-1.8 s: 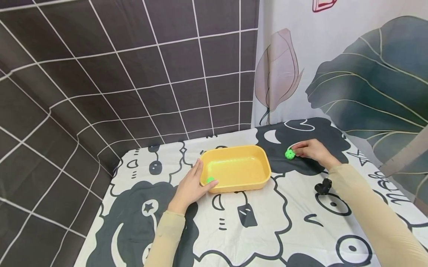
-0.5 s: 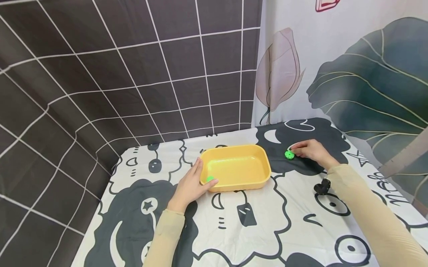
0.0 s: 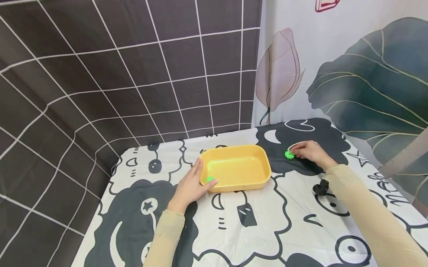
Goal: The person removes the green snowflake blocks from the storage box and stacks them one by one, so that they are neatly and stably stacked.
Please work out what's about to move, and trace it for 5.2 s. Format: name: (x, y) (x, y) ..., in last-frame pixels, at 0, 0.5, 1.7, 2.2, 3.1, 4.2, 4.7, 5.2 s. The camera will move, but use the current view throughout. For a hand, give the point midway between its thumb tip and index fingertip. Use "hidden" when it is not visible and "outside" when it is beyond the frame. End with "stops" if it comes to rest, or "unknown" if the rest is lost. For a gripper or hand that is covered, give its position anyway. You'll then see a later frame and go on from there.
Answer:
right hand: (294, 152) (295, 151) (296, 153) (298, 143) (260, 136) (229, 157) (222, 165) (216, 175)

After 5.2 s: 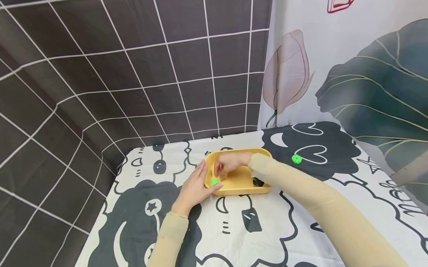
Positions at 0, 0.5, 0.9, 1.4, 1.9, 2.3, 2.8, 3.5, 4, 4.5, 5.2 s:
green snowflake block: (215, 182) (215, 182) (214, 182) (219, 178) (221, 174) (222, 170) (224, 165) (237, 152) (251, 144) (267, 143) (287, 145)
right hand: (220, 177) (219, 183) (219, 182) (223, 179) (224, 174) (225, 170) (228, 164) (242, 151) (256, 143) (273, 140) (293, 143)

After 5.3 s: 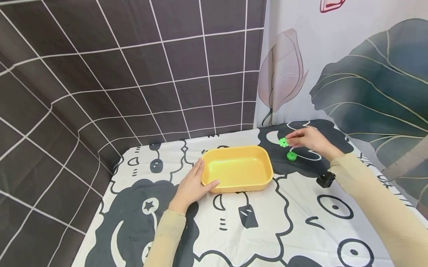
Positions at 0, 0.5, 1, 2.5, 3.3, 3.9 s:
green snowflake block: (284, 142) (292, 149) (292, 153) stops
right hand: (290, 140) (298, 146) (299, 150) (298, 153) (295, 156) (294, 157)

